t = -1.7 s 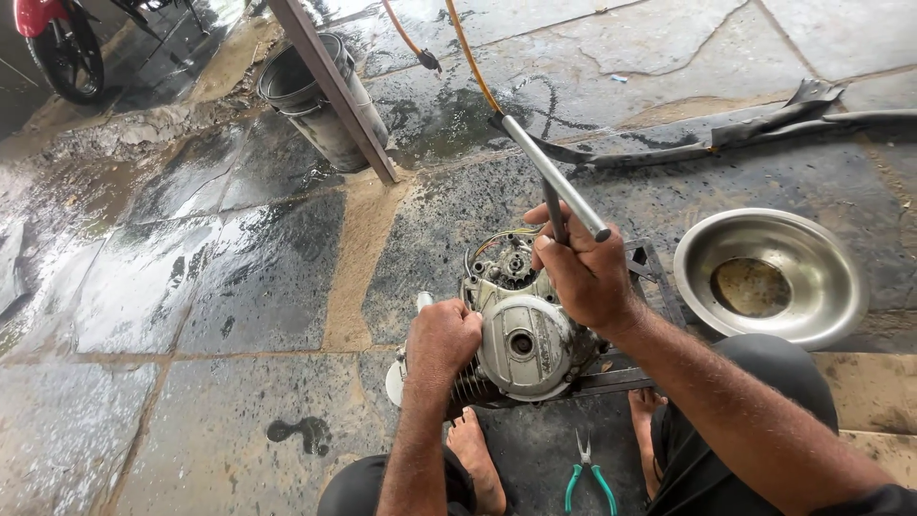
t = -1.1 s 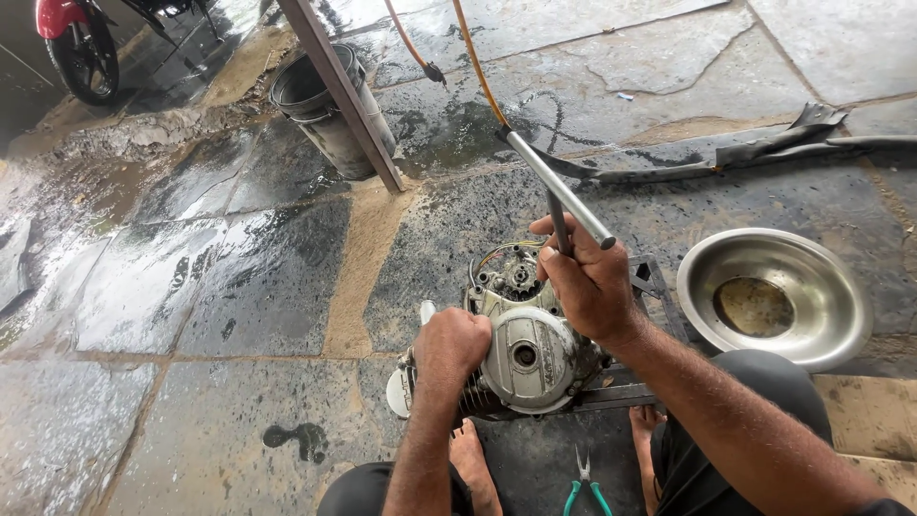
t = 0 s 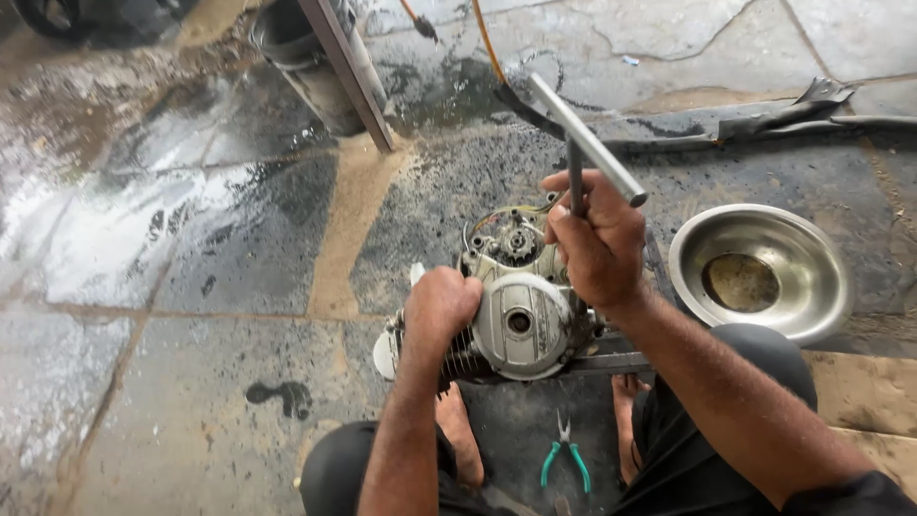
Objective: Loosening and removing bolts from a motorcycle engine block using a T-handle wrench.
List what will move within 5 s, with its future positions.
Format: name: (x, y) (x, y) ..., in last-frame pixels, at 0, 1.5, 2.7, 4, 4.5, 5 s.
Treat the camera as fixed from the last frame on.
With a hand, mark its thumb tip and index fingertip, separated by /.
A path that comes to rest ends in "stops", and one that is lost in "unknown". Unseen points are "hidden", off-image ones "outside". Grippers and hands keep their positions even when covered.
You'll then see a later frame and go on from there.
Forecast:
steel T-handle wrench: (575, 152) (585, 147) (595, 148) (597, 140) (593, 144) (587, 142)
left hand: (470, 287)/(460, 300) (468, 299)/(480, 291) (472, 277)/(461, 293) (458, 236)/(456, 233) (459, 241)/(461, 232) (463, 243)/(455, 237)
right hand: (562, 206)/(549, 192) (564, 201)/(556, 181) stops

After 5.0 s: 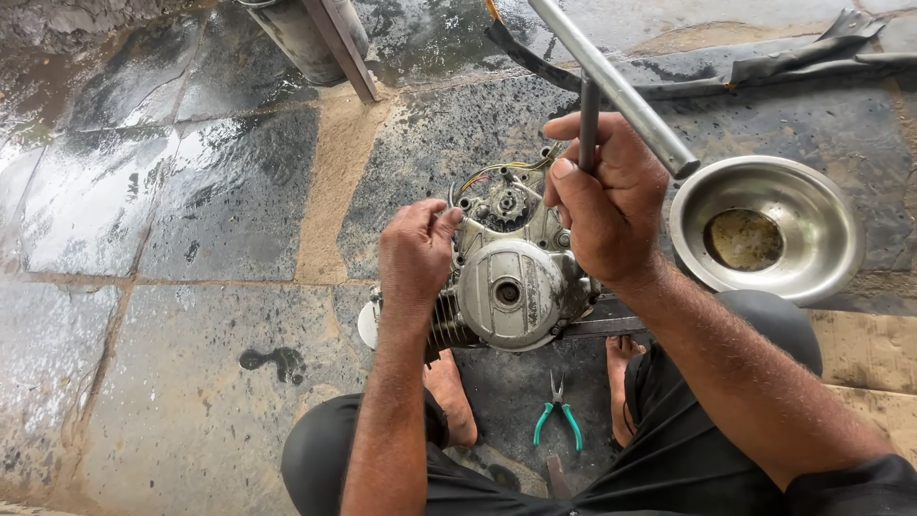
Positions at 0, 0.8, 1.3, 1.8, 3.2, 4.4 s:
steel T-handle wrench: (590, 89) (605, 67) (403, 92) (431, 100) (411, 168) (404, 158)
left hand: (450, 209)/(442, 201) (463, 215)/(468, 211) (459, 223)/(454, 196) (462, 219)/(456, 204) (458, 202)/(464, 214) (445, 195)/(444, 184)
right hand: (565, 160)/(556, 134) (549, 128)/(538, 115) (385, 147)/(372, 141) (387, 156)/(379, 148) (419, 204)/(395, 182) (420, 199)/(405, 175)

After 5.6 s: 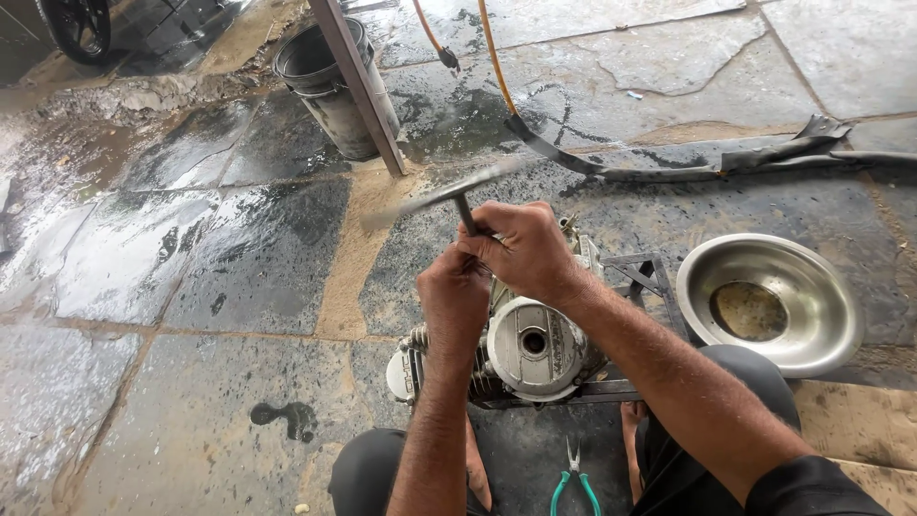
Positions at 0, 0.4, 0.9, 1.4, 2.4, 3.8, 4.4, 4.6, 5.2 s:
steel T-handle wrench: (461, 202) (460, 206) (459, 206) (453, 228) (471, 202) (468, 199) (469, 192) (471, 197) (458, 195)
right hand: (458, 240)/(463, 238) (456, 249)/(444, 225) (451, 255)/(444, 213) (449, 252)/(448, 222) (453, 244)/(468, 233) (455, 243)/(457, 234) (458, 239)/(461, 230) (452, 242)/(470, 229) (446, 246)/(445, 217)

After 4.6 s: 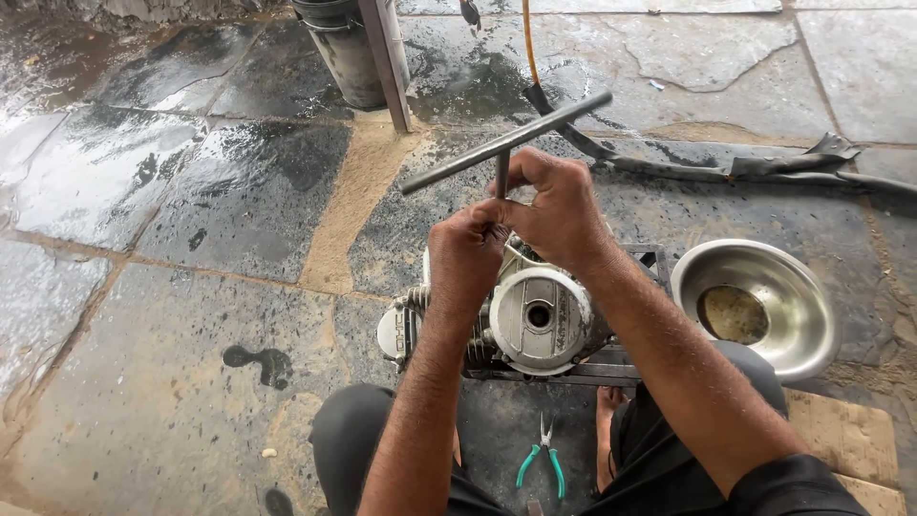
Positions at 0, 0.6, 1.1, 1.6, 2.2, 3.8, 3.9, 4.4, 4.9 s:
steel T-handle wrench: (503, 158) (491, 153) (492, 156) (500, 154) (487, 156) (475, 149) (478, 149) (491, 148) (498, 141)
right hand: (479, 202)/(499, 191) (476, 204)/(479, 173) stops

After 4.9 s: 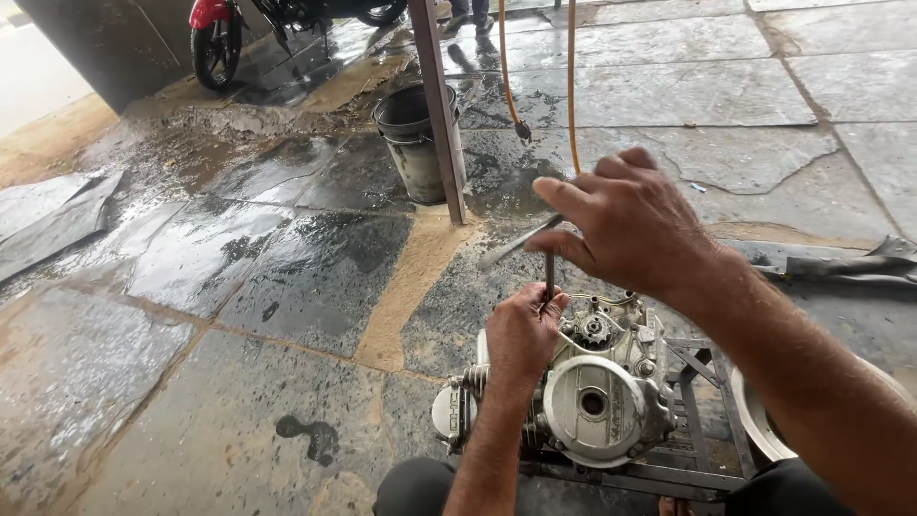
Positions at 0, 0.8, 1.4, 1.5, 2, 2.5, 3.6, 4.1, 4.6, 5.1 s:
steel T-handle wrench: (550, 238) (540, 250) (525, 259) (528, 265) (531, 268) (527, 262) (532, 249) (519, 261) (554, 263) (554, 252)
right hand: (531, 251)/(543, 192) (536, 248)/(484, 238) (529, 263)/(467, 258) (532, 261)/(482, 244) (513, 295)/(464, 247) (499, 276)/(430, 205) (517, 262)/(460, 207) (481, 235)/(454, 224) (513, 231)/(556, 236) (516, 287)/(517, 231)

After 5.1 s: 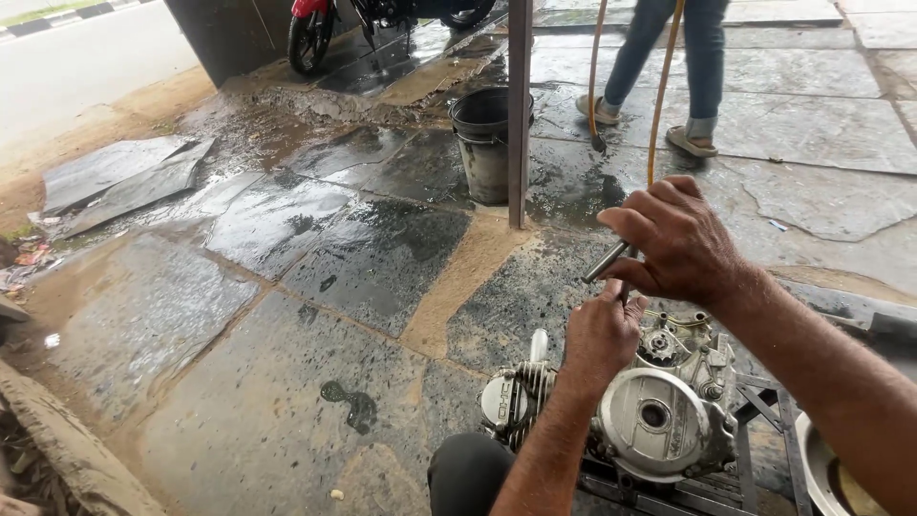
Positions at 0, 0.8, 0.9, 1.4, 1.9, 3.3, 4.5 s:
steel T-handle wrench: (636, 249) (638, 248) (638, 247) (641, 247) (645, 247) (632, 231) (618, 256)
right hand: (601, 273)/(607, 221) (602, 267)/(622, 222) (603, 268)/(623, 222) (609, 268)/(623, 219) (606, 270)/(622, 218) (581, 219)/(645, 245) (612, 261)/(564, 204)

